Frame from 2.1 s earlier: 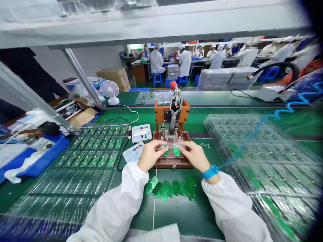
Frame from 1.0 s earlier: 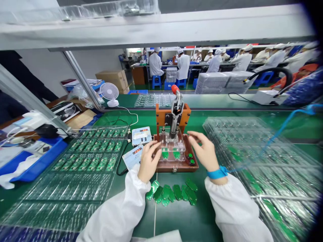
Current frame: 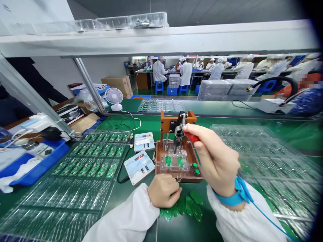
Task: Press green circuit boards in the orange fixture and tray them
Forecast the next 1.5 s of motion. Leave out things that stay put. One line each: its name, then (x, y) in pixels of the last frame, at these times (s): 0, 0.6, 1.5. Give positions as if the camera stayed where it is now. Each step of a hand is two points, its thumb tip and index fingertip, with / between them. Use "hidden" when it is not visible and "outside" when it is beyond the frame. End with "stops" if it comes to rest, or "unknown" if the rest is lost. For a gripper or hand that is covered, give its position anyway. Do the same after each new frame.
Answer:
red-handled press lever: (191, 135) (185, 142) (184, 142)
left hand: (180, 188)/(172, 195) (178, 188)/(171, 194) (146, 170)/(147, 145)
right hand: (195, 144)/(186, 127) (182, 155)/(183, 143) (186, 154)/(186, 143)

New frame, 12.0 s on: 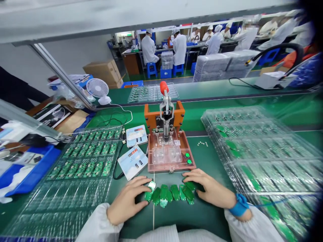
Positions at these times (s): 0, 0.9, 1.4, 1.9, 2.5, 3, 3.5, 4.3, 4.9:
red-handled press lever: (164, 87) (164, 87) (164, 87) (164, 87) (162, 82) (164, 136) (168, 138) stops
green oval circuit board: (148, 195) (160, 158) stops
green oval circuit board: (190, 185) (175, 156) (172, 156) (170, 155) (170, 155) (170, 155) (170, 155) hidden hidden
left hand: (145, 201)/(152, 193) (160, 160)/(161, 155) (160, 160)/(163, 156) (158, 169)/(159, 164) (170, 187)/(175, 185) (175, 191)/(176, 186) (176, 190)/(177, 185) (142, 167)/(141, 140) (141, 167)/(139, 140)
right hand: (204, 192)/(184, 184) (175, 160)/(172, 155) (172, 163)/(170, 156) (182, 154)/(177, 149) (159, 60)/(152, 75) (174, 153)/(155, 139) (166, 157)/(158, 156) (169, 156)/(158, 159) (170, 156)/(158, 159)

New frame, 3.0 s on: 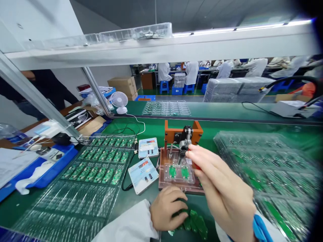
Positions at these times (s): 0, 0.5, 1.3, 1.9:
left hand: (187, 215)/(189, 209) (189, 214)/(189, 208) (151, 180)/(152, 152) (150, 181)/(150, 152)
right hand: (198, 171)/(188, 155) (185, 173)/(181, 171) (190, 172)/(182, 174) (191, 173)/(182, 174)

